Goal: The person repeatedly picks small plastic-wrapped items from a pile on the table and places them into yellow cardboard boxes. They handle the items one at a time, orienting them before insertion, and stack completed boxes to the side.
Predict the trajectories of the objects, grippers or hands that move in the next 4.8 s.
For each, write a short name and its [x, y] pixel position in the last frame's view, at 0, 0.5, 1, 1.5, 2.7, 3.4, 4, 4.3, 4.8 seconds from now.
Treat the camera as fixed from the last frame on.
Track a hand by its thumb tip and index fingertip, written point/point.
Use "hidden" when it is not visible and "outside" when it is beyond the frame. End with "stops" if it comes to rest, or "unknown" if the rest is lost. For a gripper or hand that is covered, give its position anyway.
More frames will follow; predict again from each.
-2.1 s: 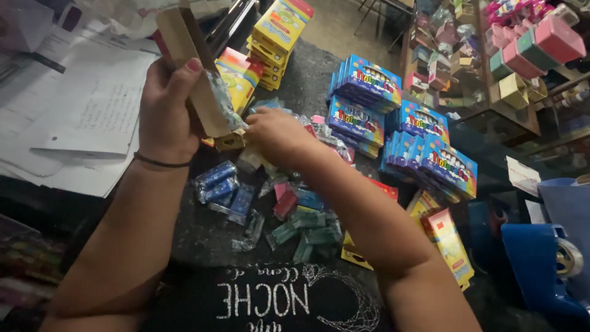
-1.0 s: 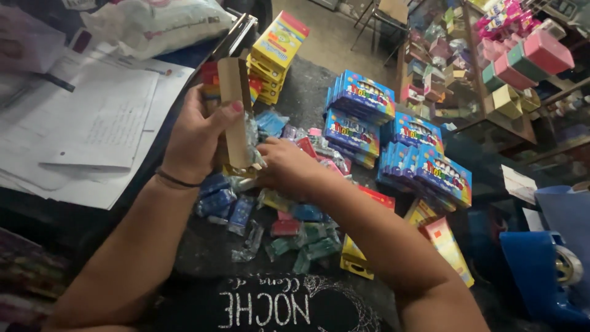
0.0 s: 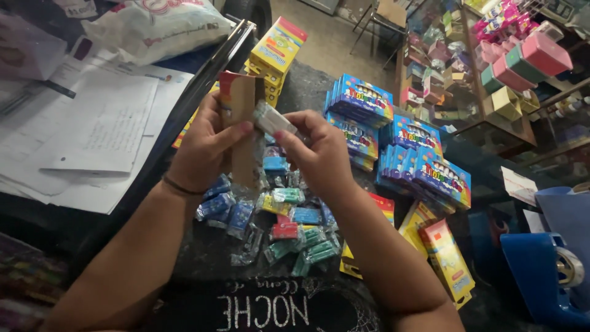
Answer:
yellow cardboard clay box: [240, 129] [248, 128] [249, 135] [247, 131] [216, 108] [228, 116] [225, 113] [226, 114] [234, 120]
white wrapped clay bar: [274, 120] [276, 136] hidden hidden hidden hidden hidden hidden hidden
yellow wrapped clay bar: [273, 205] [273, 205] [273, 205] [273, 205] [273, 205] [252, 191] [238, 193] stops
red wrapped clay bar: [285, 231] [285, 231] [285, 231] [285, 231] [285, 231] [257, 218] stops
left hand: [253, 125]/[240, 95] [271, 138]/[243, 95] [269, 135]/[251, 102] [265, 128]/[247, 97] [219, 99]/[208, 84] [230, 108]/[220, 91] [229, 106]/[221, 89] [229, 110]/[222, 89] [237, 114]/[228, 96]
right hand: [278, 134]/[280, 124] [269, 148]/[272, 132] [266, 135]/[263, 126] [270, 134]/[265, 128] [319, 207]/[317, 209] [265, 215]/[263, 177] [331, 211]/[321, 182] [303, 265]/[296, 232] [361, 183]/[363, 169]

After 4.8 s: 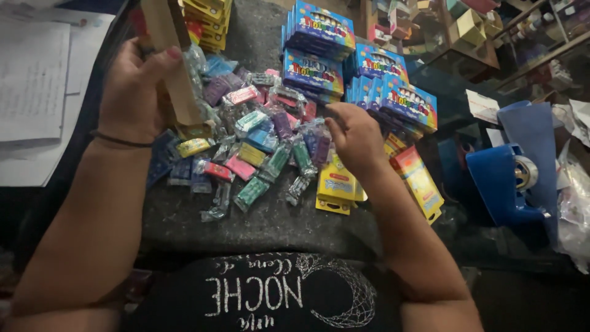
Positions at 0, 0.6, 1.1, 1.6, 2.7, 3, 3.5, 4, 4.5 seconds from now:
yellow cardboard clay box: [173, 65] [209, 93] [218, 107] [228, 115] [226, 112] [224, 110] [230, 93] [267, 77] [321, 65]
left hand: [173, 55]/[160, 37] [218, 81]/[211, 64] [221, 85]/[223, 84] [220, 73]/[222, 83] [219, 81]/[227, 80] [209, 77]/[222, 82] [212, 64]/[222, 64] [234, 95]/[235, 74] [228, 92]/[231, 78]
right hand: [328, 120]/[329, 106] [304, 157]/[298, 129] [289, 152]/[287, 127] [240, 110]/[244, 94] [253, 116]/[249, 99] [244, 130]/[241, 109] [233, 138]/[246, 105] [293, 105]/[294, 85] [339, 81]/[341, 80]

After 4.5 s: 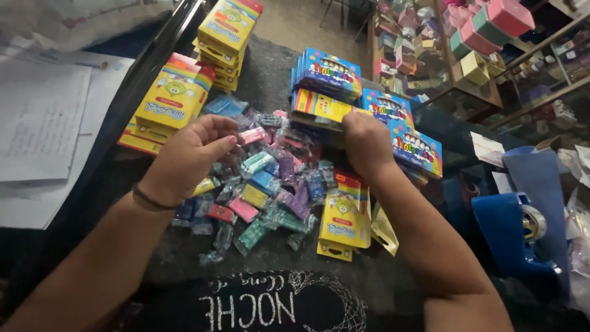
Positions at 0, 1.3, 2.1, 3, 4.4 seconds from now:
yellow cardboard clay box: [346, 214] [346, 214] [347, 213] [350, 174] [258, 151]
left hand: [235, 141]/[239, 126] [217, 121]/[220, 118] [261, 154]/[262, 147] [257, 139]/[280, 164] [258, 166]/[270, 130]
right hand: [345, 126]/[346, 125] [332, 163]/[329, 155] [335, 237]/[362, 189] [360, 169]/[366, 141] [276, 203]/[272, 200]

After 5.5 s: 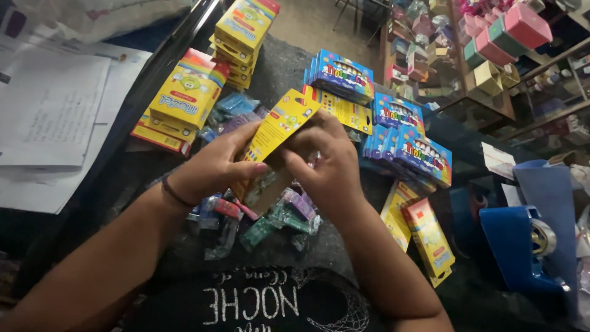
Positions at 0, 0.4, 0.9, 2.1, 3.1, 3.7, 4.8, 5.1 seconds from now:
yellow cardboard clay box: [275, 143] [273, 136] [270, 132] [257, 121] [251, 118] [259, 121] [264, 134] [255, 125]
yellow wrapped clay bar: [267, 195] [267, 195] [267, 195] [267, 195] hidden [285, 141] hidden hidden
left hand: [274, 167]/[280, 120] [275, 170]/[270, 114] [270, 164]/[271, 112] [260, 154]/[255, 109] [259, 146]/[247, 97] [272, 158]/[247, 101] [267, 153]/[257, 119] [266, 143]/[256, 121]
right hand: [284, 153]/[289, 142] [280, 142]/[279, 133] [278, 146]/[282, 117] [288, 141]/[300, 118] [258, 190]/[266, 182] [295, 157]/[293, 133] [278, 140]/[271, 131] [284, 139]/[292, 114]

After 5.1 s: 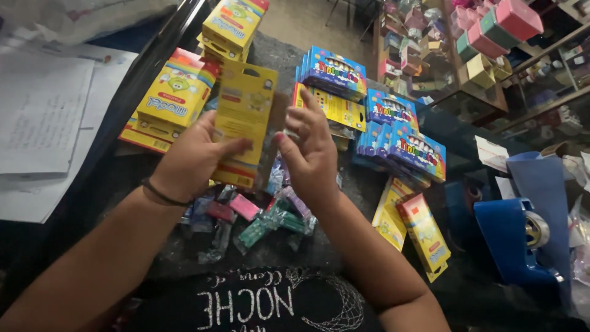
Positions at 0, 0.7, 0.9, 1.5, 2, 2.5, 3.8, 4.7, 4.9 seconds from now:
yellow cardboard clay box: [245, 124] [257, 139] [256, 143] [279, 122] [325, 101] [337, 106] [334, 100] stops
yellow cardboard clay box: [390, 212] [390, 212] [390, 212] [390, 212] [390, 212] [390, 212] [399, 214] [298, 171] [282, 166]
left hand: [256, 143]/[247, 120] [255, 124]/[260, 139] [254, 125]/[258, 138] [259, 152]/[254, 137] [231, 123]/[232, 113] [235, 127]/[239, 122] [234, 114]/[234, 116] [262, 155]/[271, 135] [274, 178]/[275, 137]
right hand: [274, 138]/[283, 113] [253, 164]/[259, 148] [247, 168]/[254, 154] [271, 141]/[274, 135] [324, 111]/[322, 110] [343, 107]/[335, 113] [391, 203]/[408, 208] [336, 194]/[330, 190] [318, 174]/[309, 170]

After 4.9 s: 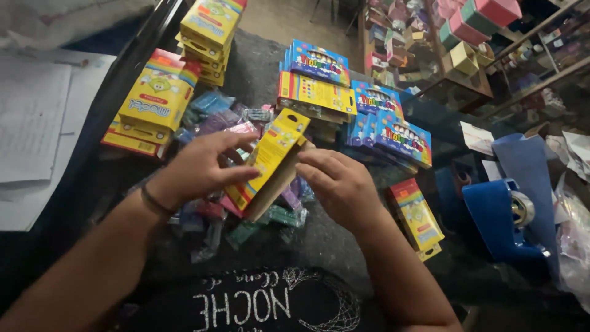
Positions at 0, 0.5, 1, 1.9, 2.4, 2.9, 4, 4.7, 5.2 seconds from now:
yellow cardboard clay box: [269, 164] [258, 137] [251, 138] [236, 119] [236, 122] [226, 121] [144, 64] [157, 72] [155, 73]
light blue wrapped clay bar: [212, 102] [212, 102] [212, 102] [212, 102] [212, 102] [212, 102] [212, 102] [218, 110] [222, 114]
left hand: [261, 176]/[260, 135] [258, 183]/[236, 109] [264, 186]/[243, 113] [251, 157]/[214, 96] [241, 142]/[202, 102] [244, 137]/[225, 113] [179, 107]/[101, 55] [190, 112]/[112, 65] [187, 108]/[125, 64]
right hand: [304, 170]/[294, 166] [283, 165]/[286, 149] [256, 171]/[272, 128] [240, 193]/[255, 152] [234, 187]/[232, 168] [233, 192]/[230, 183] [265, 142]/[265, 133] [210, 110]/[216, 97] [225, 123]/[224, 114]

